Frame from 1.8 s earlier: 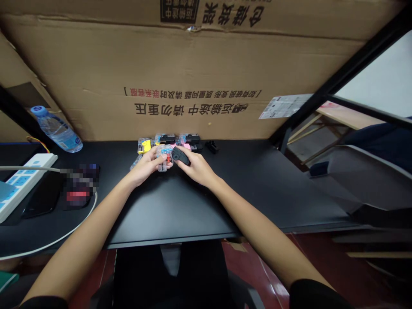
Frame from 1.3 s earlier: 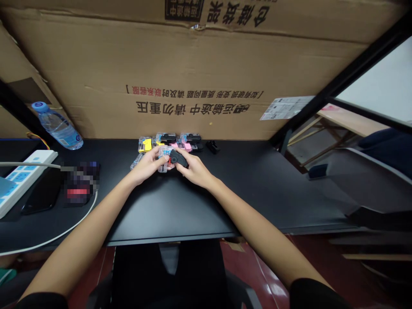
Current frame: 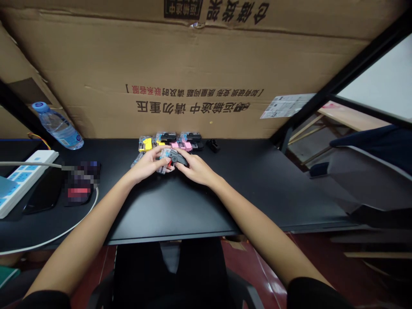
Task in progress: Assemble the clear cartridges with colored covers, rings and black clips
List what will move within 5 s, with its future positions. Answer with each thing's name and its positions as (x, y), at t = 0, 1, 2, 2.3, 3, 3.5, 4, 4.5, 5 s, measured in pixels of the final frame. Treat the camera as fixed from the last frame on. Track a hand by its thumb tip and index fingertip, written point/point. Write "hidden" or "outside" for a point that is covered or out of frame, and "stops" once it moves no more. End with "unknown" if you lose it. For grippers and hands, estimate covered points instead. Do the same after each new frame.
clear cartridge with blue and red parts: (165, 160) (165, 159) (165, 153) (172, 149) (168, 142) (171, 143) (170, 148) (171, 145) (168, 144)
black cartridge cover: (179, 158) (179, 159) (175, 159) (182, 160) (179, 155) (184, 149) (182, 148) (185, 143) (175, 152)
left hand: (172, 159)/(172, 148) (172, 157)/(172, 148) (165, 146)/(169, 150) (174, 156)/(172, 155) (171, 151)/(165, 154) (163, 146)/(165, 138) (174, 157)/(169, 156) (174, 156)/(167, 158) (173, 154)/(167, 160)
right hand: (177, 164)/(172, 148) (177, 165)/(171, 150) (176, 158)/(171, 160) (180, 151)/(175, 164) (174, 155)/(176, 154) (184, 144)/(183, 154) (184, 145)/(183, 147) (185, 143)/(185, 150) (178, 152)/(180, 160)

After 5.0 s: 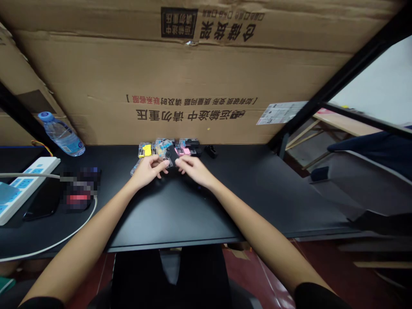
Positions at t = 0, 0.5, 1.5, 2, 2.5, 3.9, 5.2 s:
clear cartridge with blue and red parts: (167, 151) (173, 151) (149, 144) (138, 142) (141, 144) stops
black cartridge cover: (173, 159) (172, 164) (163, 144) (147, 143) (150, 144) stops
clear cartridge with blue and red parts: (135, 169) (135, 169) (135, 169) (135, 169) (135, 169) (162, 176) (162, 172)
black cartridge cover: (210, 152) (210, 152) (210, 152) (210, 152) (210, 152) (211, 145) (177, 171)
left hand: (172, 161)/(166, 166) (170, 162)/(168, 165) (151, 145)/(151, 143) (138, 145)/(140, 140) (143, 153)/(144, 141) (165, 167)/(166, 168) (172, 172)/(171, 168)
right hand: (177, 158)/(178, 166) (173, 161)/(176, 167) (176, 163)/(171, 151) (177, 164)/(170, 161) (178, 164)/(171, 166) (206, 148)/(203, 143) (191, 171)/(191, 169)

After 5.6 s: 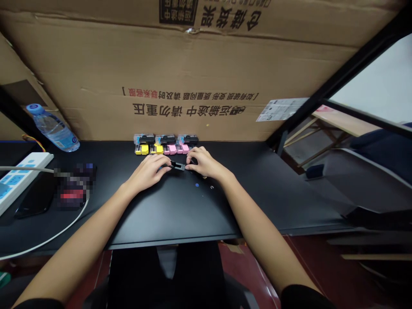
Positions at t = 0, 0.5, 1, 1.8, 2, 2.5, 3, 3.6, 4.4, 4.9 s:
black cartridge cover: (176, 166) (174, 160) (170, 160) (169, 159) (169, 160) (169, 161) (169, 163) (169, 164) (169, 163) (163, 162)
small black ring: (187, 166) (179, 155) (172, 159) (173, 158) (173, 159) (172, 160) hidden hidden hidden hidden
right hand: (186, 167)/(188, 165) (178, 157)/(177, 154) (173, 161)/(172, 158) (175, 159)/(175, 156) (173, 161)/(173, 158) (173, 162)/(174, 161) (172, 162)/(173, 162) (173, 163)/(178, 156) (172, 163)/(179, 157) (186, 158)/(189, 154)

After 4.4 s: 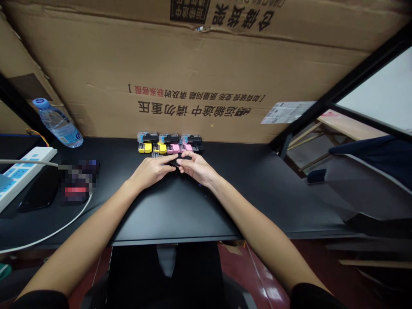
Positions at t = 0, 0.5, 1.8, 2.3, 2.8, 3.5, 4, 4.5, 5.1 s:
clear cartridge with blue and red parts: hidden hidden hidden hidden hidden (161, 165) (161, 165) (161, 166) (170, 171)
black cartridge cover: (173, 162) (168, 161) (166, 167) (170, 169) (170, 169) (174, 161) (182, 150) (187, 151) (186, 152)
left hand: (170, 168)/(176, 169) (171, 161)/(172, 160) (168, 154)/(161, 164) (169, 157)/(165, 167) (170, 158)/(166, 167) (169, 149)/(169, 160) (163, 146)/(165, 143) (166, 176)/(167, 164) (170, 175)/(170, 169)
right hand: (177, 162)/(183, 156) (190, 157)/(193, 153) (174, 167)/(176, 164) (169, 163)/(171, 163) (170, 163)/(172, 167) (170, 167)/(168, 151) (180, 155)/(178, 144) (182, 153)/(181, 147) (180, 153)/(180, 148)

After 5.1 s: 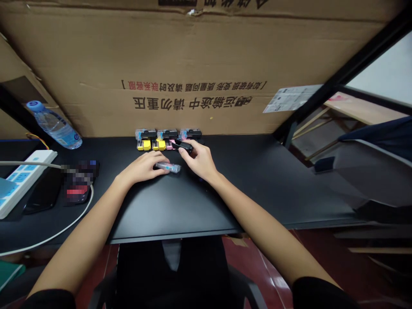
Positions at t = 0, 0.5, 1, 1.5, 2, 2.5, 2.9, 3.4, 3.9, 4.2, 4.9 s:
clear cartridge with blue and red parts: (168, 167) (162, 144) (164, 150) (163, 151) (164, 150) (170, 144) (171, 143) (166, 145) (167, 145) (167, 146) (169, 129)
black cartridge cover: (184, 147) (179, 149) (178, 152) (177, 153) (176, 153) (180, 148) (176, 152) (174, 148) (174, 151) (172, 156) (181, 132)
left hand: (170, 171)/(170, 165) (166, 145)/(162, 152) (171, 152)/(167, 154) (171, 152)/(166, 155) (170, 151)/(166, 156) (169, 149)/(166, 153) (171, 157)/(167, 159) (169, 157)/(165, 160) (170, 157)/(164, 164) (170, 158)/(167, 164) (161, 153)/(163, 156)
right hand: (179, 149)/(179, 144) (178, 145)/(178, 145) (173, 151)/(172, 147) (172, 152)/(170, 151) (172, 152)/(169, 152) (179, 145)/(176, 144) (176, 149)/(173, 150) (178, 152)/(177, 149) (170, 158)/(170, 156) (172, 156)/(168, 154) (175, 134)/(174, 123)

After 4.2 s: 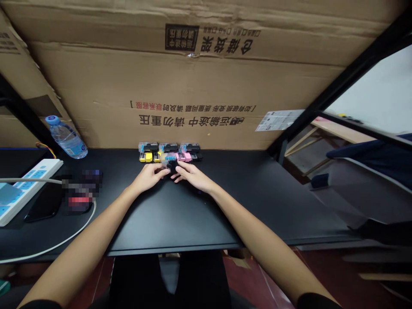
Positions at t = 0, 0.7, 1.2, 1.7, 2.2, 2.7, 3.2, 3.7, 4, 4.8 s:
clear cartridge with blue and red parts: (169, 159) (171, 142) (164, 167) stops
black cartridge cover: (173, 168) (181, 145) (176, 167) stops
small purple screwdriver: (201, 178) (201, 178) (201, 177) (201, 176) (208, 162) (207, 161) (200, 158) (200, 164) (200, 165) (204, 165)
left hand: (171, 170)/(167, 176) (162, 165)/(165, 168) (157, 166)/(154, 174) (158, 166)/(153, 175) (155, 163)/(150, 172) (139, 156)/(138, 152) (139, 156)/(140, 152) (137, 161)/(138, 154) (137, 161)/(138, 155) (143, 164)/(140, 157)
right hand: (173, 168)/(169, 166) (176, 148)/(175, 138) (173, 172)/(170, 162) (199, 175)/(202, 173) (207, 158)/(212, 161) (208, 156)/(204, 154) (197, 156)/(196, 154) (210, 158)/(205, 154) (208, 159)/(203, 158) (207, 158)/(202, 156)

